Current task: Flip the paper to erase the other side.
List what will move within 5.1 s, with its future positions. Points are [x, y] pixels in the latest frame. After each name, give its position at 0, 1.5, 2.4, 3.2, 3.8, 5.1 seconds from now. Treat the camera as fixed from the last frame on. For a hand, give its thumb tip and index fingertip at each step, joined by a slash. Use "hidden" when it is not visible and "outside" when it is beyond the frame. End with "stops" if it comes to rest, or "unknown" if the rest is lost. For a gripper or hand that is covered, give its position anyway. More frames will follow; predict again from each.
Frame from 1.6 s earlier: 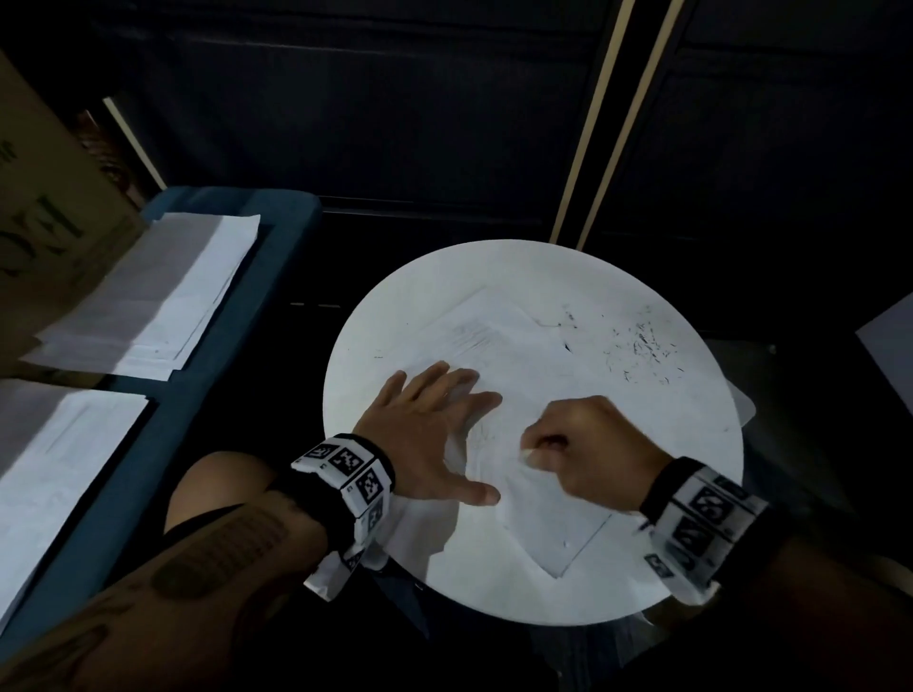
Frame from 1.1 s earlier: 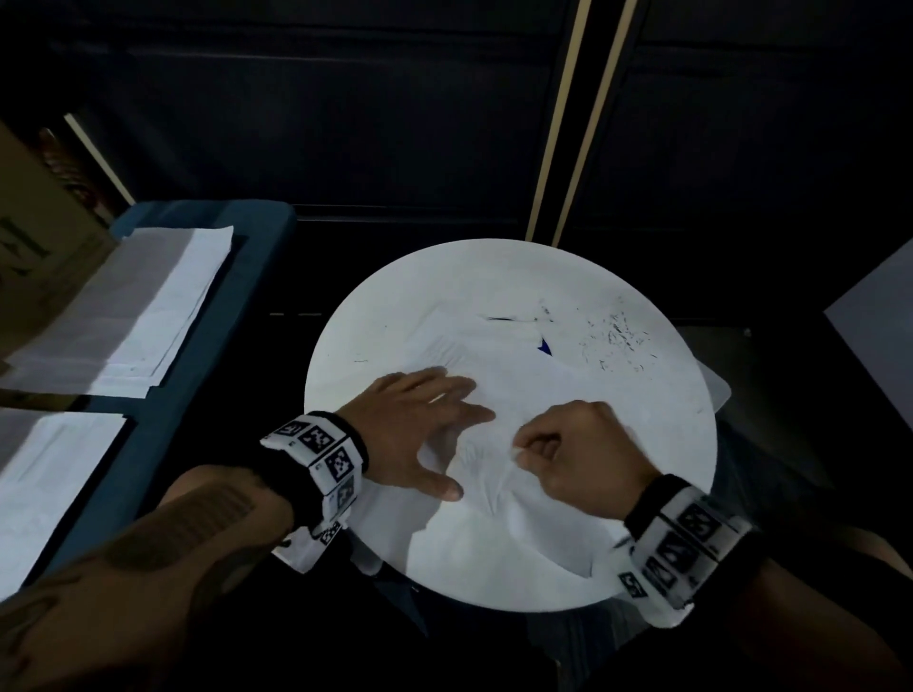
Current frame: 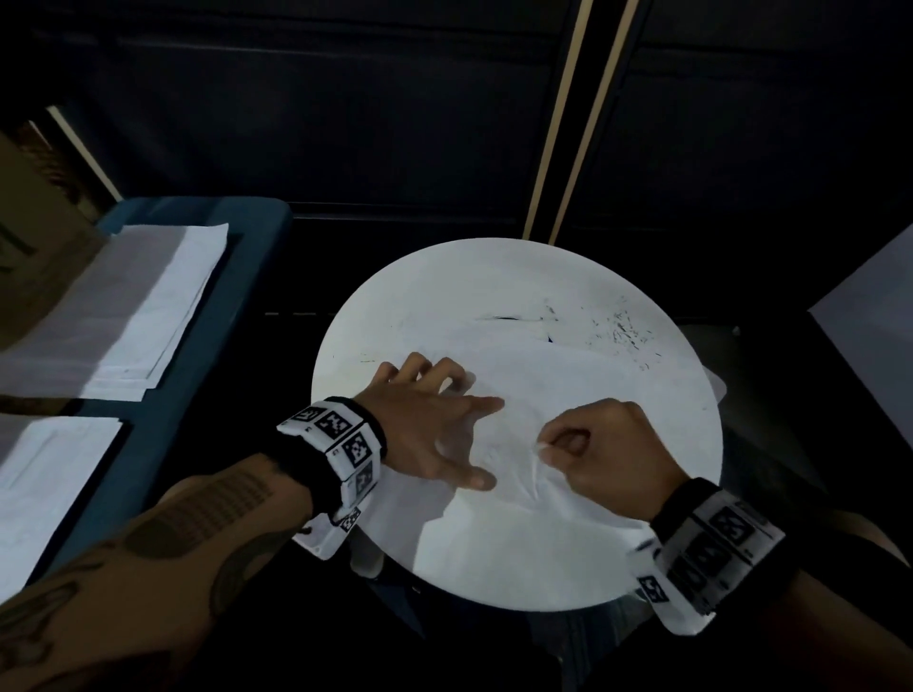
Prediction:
white hole-punched sheet of paper: [514, 425] [494, 419] [494, 416] stops
small white eraser: [541, 448] [519, 460] [514, 463] [509, 460] [497, 468] [512, 432]
left hand: [490, 483]/[501, 394] [506, 518]/[535, 404] [506, 521]/[535, 402] [514, 519]/[535, 400] [517, 527]/[535, 406] [492, 496]/[523, 390]
right hand: [549, 452]/[541, 449] [540, 464]/[517, 458] [544, 489]/[522, 481] [547, 479]/[524, 472] [535, 483]/[506, 479] [535, 435]/[513, 433]

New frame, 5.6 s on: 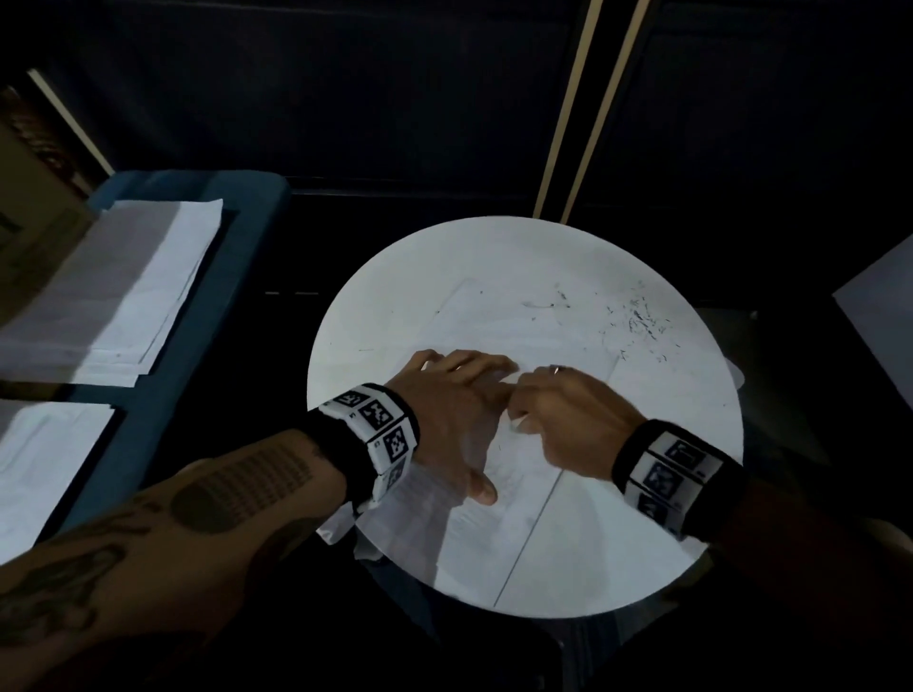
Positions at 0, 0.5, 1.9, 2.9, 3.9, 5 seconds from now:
small white eraser: [515, 422] [515, 444] [502, 406] [521, 408] [540, 410] [568, 396]
left hand: [495, 495]/[526, 388] [494, 497]/[525, 379] [500, 496]/[524, 371] [504, 494]/[529, 370] [508, 493]/[549, 382] [514, 491]/[546, 375]
right hand: [543, 437]/[517, 430] [544, 459]/[529, 453] [527, 418]/[506, 416] [531, 411]/[515, 413] [549, 414]/[541, 415] [575, 391]/[569, 400]

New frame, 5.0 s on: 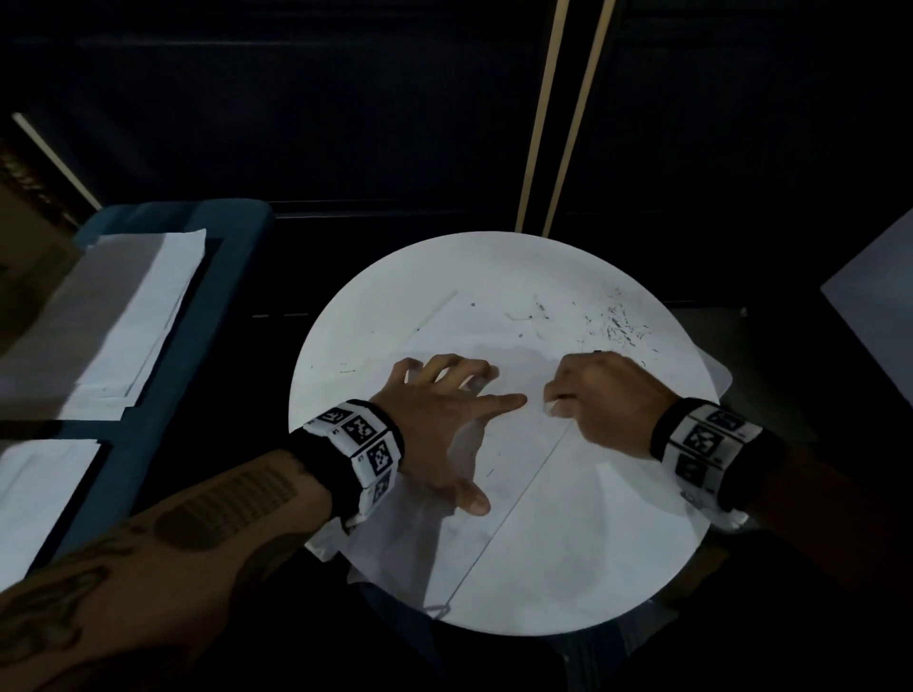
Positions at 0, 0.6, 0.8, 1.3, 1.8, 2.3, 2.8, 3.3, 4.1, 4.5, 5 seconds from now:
white hole-punched sheet of paper: [479, 431] [450, 403] [446, 397] [444, 392] [443, 394] [445, 393] [435, 393] [429, 392] stops
small white eraser: [549, 407] [485, 439] [477, 429] [483, 422] [477, 449] [471, 454] [477, 419] [466, 443] [472, 434] [468, 475] [492, 459]
left hand: [496, 505]/[525, 387] [455, 513]/[476, 405] [465, 503]/[477, 397] [466, 505]/[480, 396] [465, 505]/[481, 397] [465, 504]/[481, 395] [465, 502]/[478, 385] [459, 515]/[475, 386] stops
right hand: [556, 401]/[550, 411] [483, 435]/[481, 442] [476, 428]/[473, 436] [493, 423]/[477, 424] [500, 452]/[476, 455] [477, 453]/[470, 464] [481, 418]/[485, 431] [480, 444]/[468, 455] [490, 436]/[472, 445] [494, 473]/[470, 486] [511, 461]/[498, 474]

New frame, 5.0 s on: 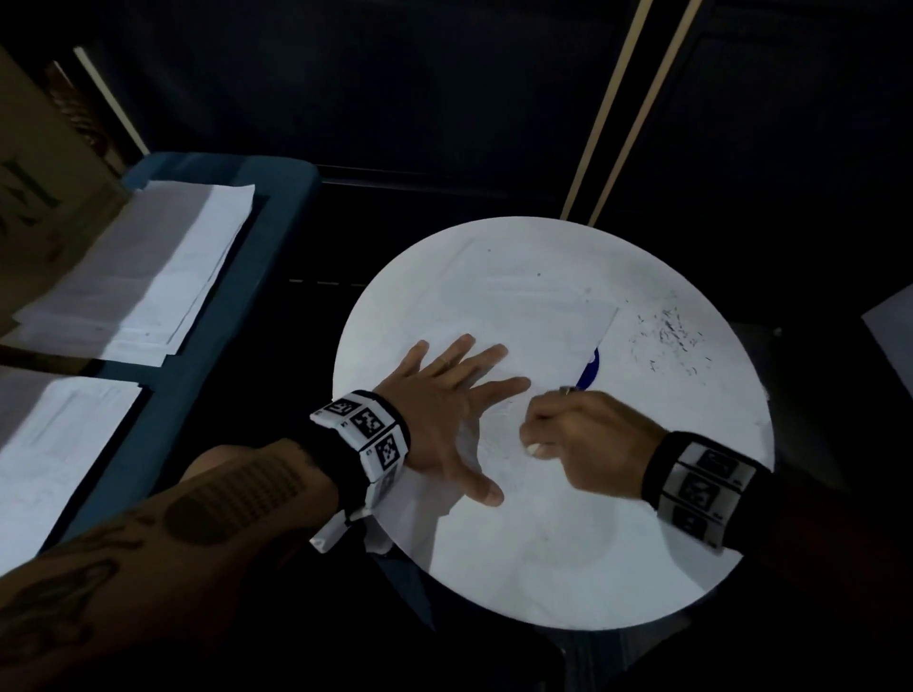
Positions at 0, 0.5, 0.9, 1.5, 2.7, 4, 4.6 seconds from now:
white hole-punched sheet of paper: [482, 371] [484, 371] [484, 370] [483, 370] [484, 375] [466, 384] [447, 381]
small white eraser: [534, 449] [537, 442] [543, 432] [537, 432] [613, 387] [545, 427] [642, 390]
left hand: [500, 499]/[525, 372] [500, 500]/[525, 372] [500, 499]/[528, 373] [504, 498]/[527, 371] [636, 426]/[604, 398] [425, 376]/[349, 333] [377, 378]/[352, 382]
right hand: [551, 453]/[539, 465] [556, 442]/[549, 456] [574, 428]/[563, 442] [557, 429]/[538, 441] [618, 384]/[610, 389] [545, 423]/[535, 429] [638, 392]/[634, 396]

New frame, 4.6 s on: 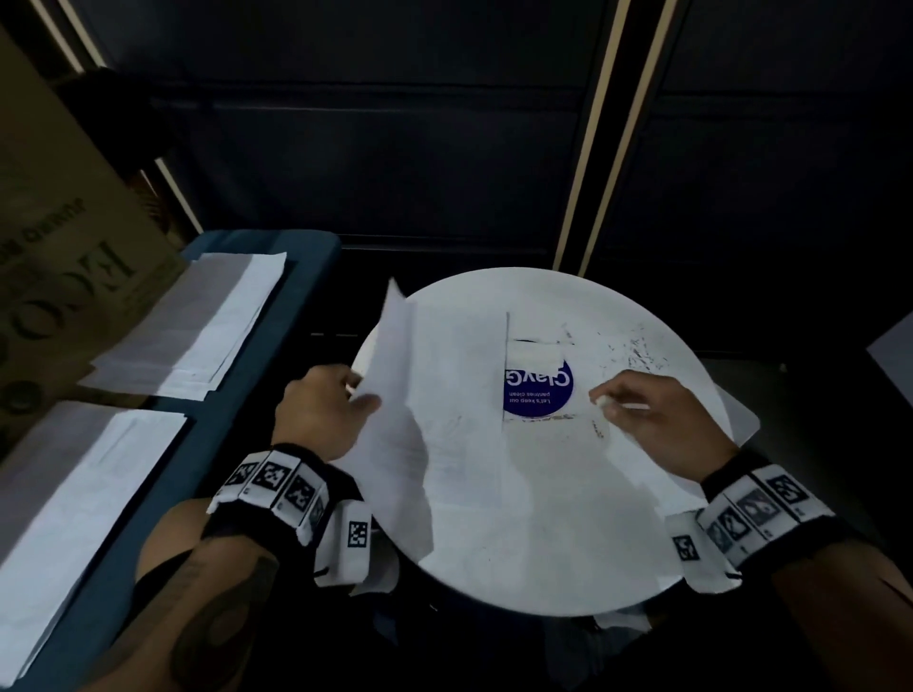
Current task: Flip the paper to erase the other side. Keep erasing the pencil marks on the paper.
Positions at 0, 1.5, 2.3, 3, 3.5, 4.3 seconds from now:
white hole-punched sheet of paper: [435, 399] [455, 279] [437, 287] [441, 302] [447, 302] [416, 279]
left hand: [378, 399]/[357, 401] [379, 280]/[378, 295] [367, 290]/[371, 306] [373, 299]/[374, 316] [377, 300]/[379, 316] [351, 286]/[354, 306]
right hand: [599, 405]/[593, 407] [568, 449]/[563, 435] [522, 491]/[521, 482] [566, 503]/[559, 490] [551, 491]/[553, 477] [466, 511]/[467, 491]

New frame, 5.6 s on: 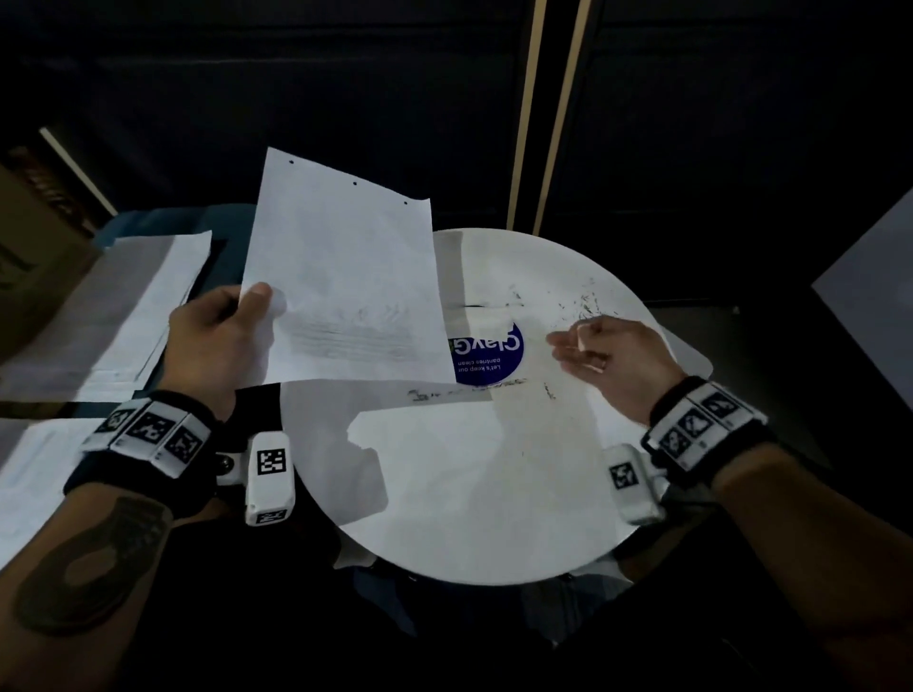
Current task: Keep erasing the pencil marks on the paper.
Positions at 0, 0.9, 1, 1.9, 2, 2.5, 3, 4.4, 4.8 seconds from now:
white hole-punched sheet of paper: [347, 278] [351, 280] [344, 278] [298, 295] [298, 294] [294, 294] [289, 299] [392, 368] [447, 381]
left hand: [273, 285]/[281, 305] [278, 290]/[285, 309] [275, 290]/[279, 310] [228, 312]/[237, 329] [228, 310]/[239, 329] [228, 311]/[237, 331] [225, 318]/[229, 339] [316, 368]/[315, 381] [371, 384]/[357, 408]
right hand: [582, 339]/[577, 336] [582, 322]/[577, 317] [561, 335]/[561, 328] [545, 309]/[538, 305] [484, 333]/[470, 317] [475, 326]/[467, 316] [503, 299]/[493, 285] [585, 312]/[583, 306] [572, 311]/[572, 307]

